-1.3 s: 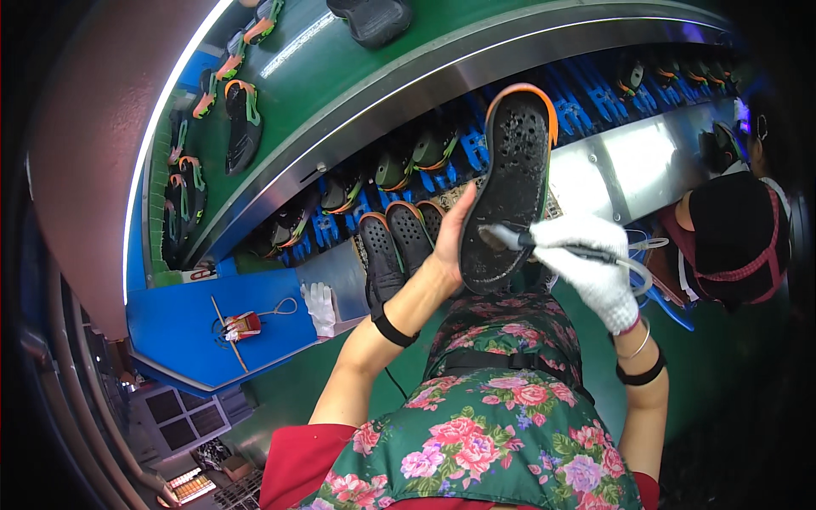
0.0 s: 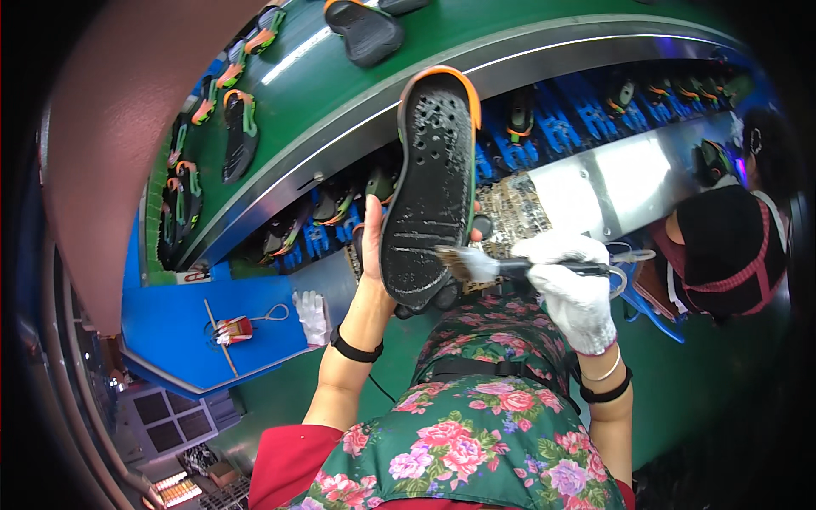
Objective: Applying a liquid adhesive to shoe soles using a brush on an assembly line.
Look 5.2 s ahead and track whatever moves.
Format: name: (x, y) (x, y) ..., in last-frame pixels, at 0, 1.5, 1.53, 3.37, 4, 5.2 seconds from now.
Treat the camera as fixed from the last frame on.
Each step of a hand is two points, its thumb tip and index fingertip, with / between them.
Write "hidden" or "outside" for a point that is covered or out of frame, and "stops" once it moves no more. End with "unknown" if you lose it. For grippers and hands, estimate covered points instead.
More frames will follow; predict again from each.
glue brush with feed tube: (507, 268) (524, 251) (523, 250) (558, 210) (532, 224) (506, 265)
black shoe sole with orange heel: (431, 189) (303, 92) stops
black shoe sole with orange heel: hidden hidden hidden (517, 249) (523, 251) (485, 222)
left hand: (359, 192)/(453, 180) (317, 92)/(344, 84) (337, 85)/(346, 75) (456, 227)/(537, 234) (456, 236)/(532, 223) (430, 222)/(518, 221)
right hand: (534, 276)/(534, 255) (541, 256)/(539, 243) (537, 257)/(534, 243) (564, 245)/(568, 221) (535, 284)/(527, 254) (529, 301)/(525, 281)

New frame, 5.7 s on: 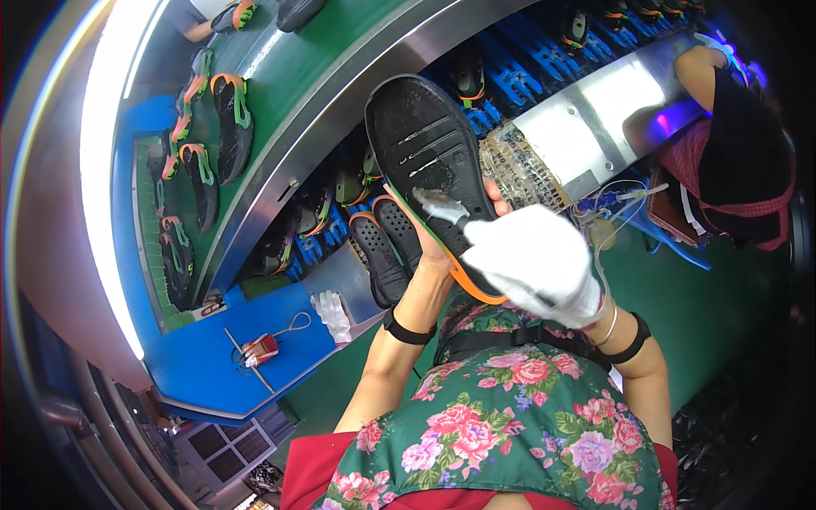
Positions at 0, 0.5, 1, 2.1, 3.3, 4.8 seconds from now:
glue brush with feed tube: (467, 223) (476, 245) (486, 252) (502, 253) (520, 234) (559, 195)
black shoe sole with orange heel: (433, 185) (425, 171) (422, 159) (427, 143) (467, 134) (500, 202)
left hand: (383, 193)/(484, 180) (373, 188)/(470, 168) (368, 180)/(469, 166) (392, 162)/(477, 155) (369, 137)/(500, 117) (460, 190)/(515, 188)
right hand: (488, 267)/(471, 247) (507, 274)/(497, 256) (510, 278)/(507, 269) (523, 280)/(523, 271) (542, 262)/(541, 250) (573, 224)/(577, 211)

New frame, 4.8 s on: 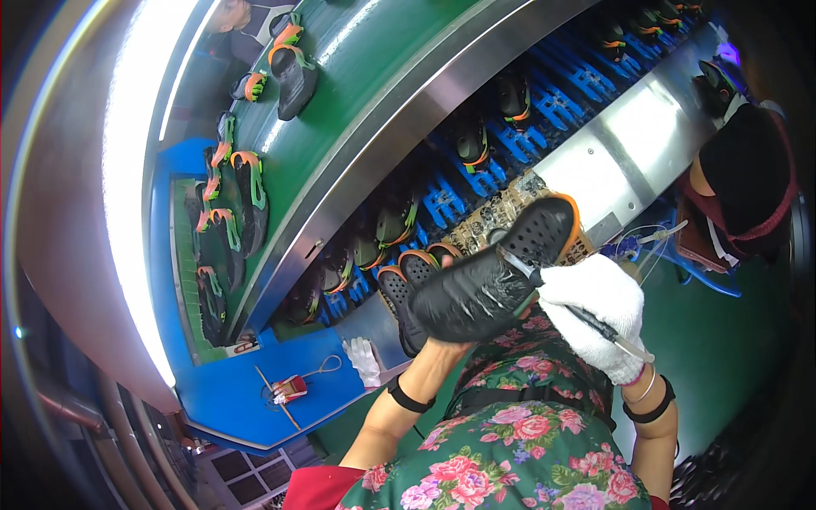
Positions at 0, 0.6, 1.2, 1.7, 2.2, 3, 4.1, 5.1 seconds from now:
glue brush with feed tube: (535, 277) (525, 265) (498, 274) (482, 309) (474, 297) (460, 365) (470, 364) (474, 320)
black shoe sole with orange heel: (492, 274) (503, 278) (497, 279) (462, 277) (427, 268) (410, 276) (469, 268) (407, 292)
left hand: (454, 264)/(508, 258) (450, 275)/(525, 262) (468, 280)/(530, 270) (443, 277)/(500, 241) (406, 257)/(478, 217) (382, 260)/(458, 216) (436, 261)/(480, 240) (396, 284)/(460, 259)
right hand: (550, 305)/(551, 293) (547, 308)/(540, 296) (516, 338)/(503, 304) (509, 338)/(503, 331) (497, 335)/(481, 328) (485, 380)/(475, 377) (492, 394)/(473, 386) (496, 329)/(491, 319)

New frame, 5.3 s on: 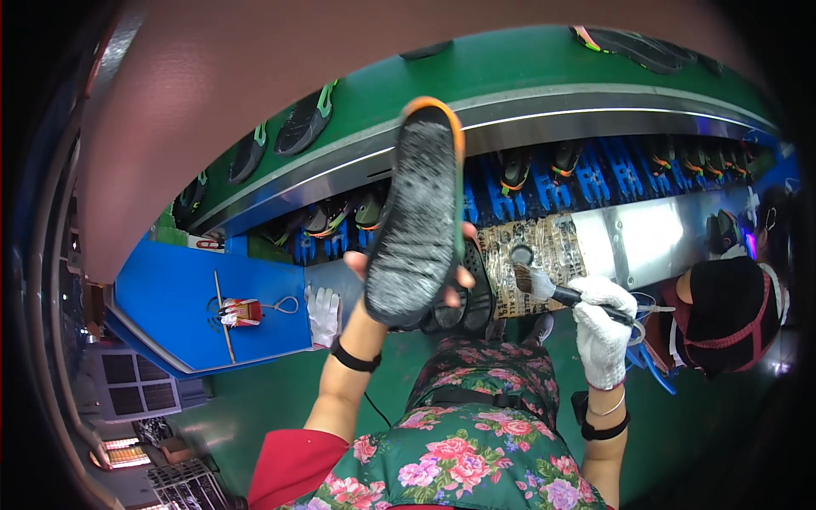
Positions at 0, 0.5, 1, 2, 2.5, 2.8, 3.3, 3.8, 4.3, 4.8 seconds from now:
glue brush with feed tube: (564, 295) (538, 304) (542, 291) (614, 261) (549, 271) (544, 265) (555, 217) (511, 253) (523, 257) (514, 262)
black shoe sole with orange heel: (418, 214) hidden hidden hidden hidden (361, 77) stops
black shoe sole with orange heel: hidden hidden hidden (473, 263) (516, 323) (504, 263) (524, 263) (513, 264) (488, 254) (486, 240)
left hand: (343, 247)/(452, 212) (338, 133)/(379, 116) (438, 86)/(433, 83) (441, 176)/(446, 177) (473, 279)/(535, 303) (446, 238)/(533, 270) (465, 249)/(541, 246) (444, 250)/(529, 250) (449, 249)/(505, 245) (440, 234)/(513, 235)
right hand: (575, 310)/(581, 296) (539, 309)/(541, 294) (549, 296)/(549, 285) (609, 287)/(616, 259) (560, 290)/(568, 263) (556, 282)/(558, 264) (548, 289)/(551, 248) (524, 311)/(523, 284) (530, 318)/(534, 283) (517, 315)/(510, 290)

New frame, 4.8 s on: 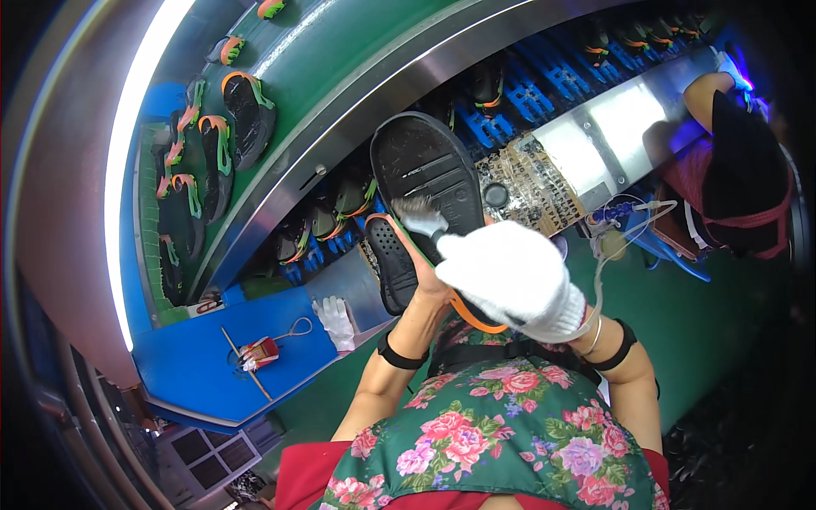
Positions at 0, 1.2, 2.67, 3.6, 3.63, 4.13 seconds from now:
glue brush with feed tube: (442, 237) (469, 276) (483, 281) (510, 275) (513, 274) (498, 282)
black shoe sole with orange heel: (433, 214) (402, 197) (406, 168) (435, 157) (434, 157) (434, 139)
left hand: (388, 227)/(459, 198) (342, 217)/(442, 181) (361, 198)/(458, 182) (362, 181)/(485, 164) (358, 181)/(483, 164) (379, 176)/(487, 156)
right hand: (471, 286)/(445, 269) (494, 300)/(485, 280) (502, 307)/(503, 298) (523, 307)/(526, 293) (527, 302)/(530, 288) (516, 321)/(507, 312)

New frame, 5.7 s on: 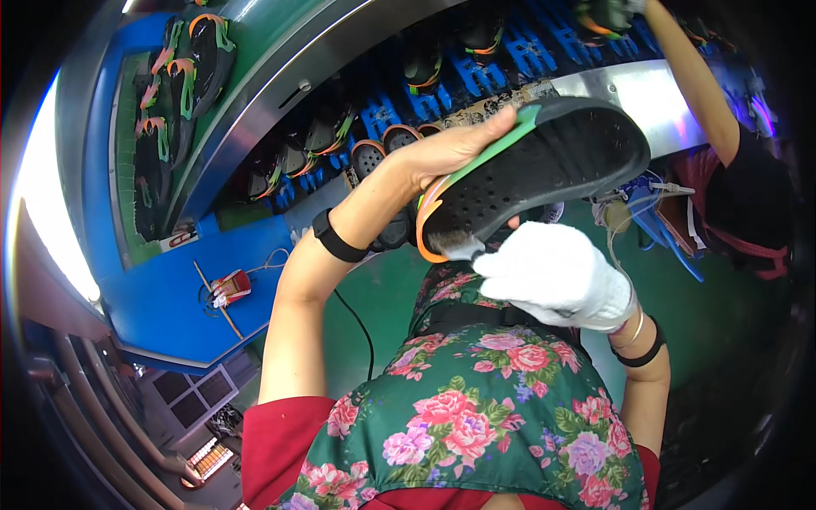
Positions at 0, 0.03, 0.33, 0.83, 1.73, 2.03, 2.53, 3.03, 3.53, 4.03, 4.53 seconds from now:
glue brush with feed tube: (482, 258) (486, 266) (509, 249) (535, 197) (515, 159) (513, 149) (536, 148) (496, 197) (538, 130) (517, 206) (552, 194)
black shoe sole with orange heel: (529, 172) (529, 175) (511, 161) (503, 166) (512, 157) (502, 143) (468, 111) (460, 84) (483, 88) (479, 87) (475, 83)
left hand: (501, 105)/(538, 155) (509, 111)/(538, 162) (463, 97)/(534, 147) (466, 163)/(506, 175) (458, 163)/(535, 165) (460, 141)/(523, 145) (416, 114)/(520, 94) (405, 94)/(518, 69) (427, 86)/(539, 68) (436, 90)/(525, 64) (416, 83)/(525, 57)
right hand: (508, 296)/(493, 284) (509, 299)/(494, 287) (534, 268)/(533, 256) (548, 231)/(548, 218) (544, 244)/(531, 200) (528, 220)/(521, 193) (550, 201)/(556, 186) (513, 243)/(496, 223) (543, 206)/(540, 181) (531, 253)/(535, 236) (565, 236)/(575, 217)

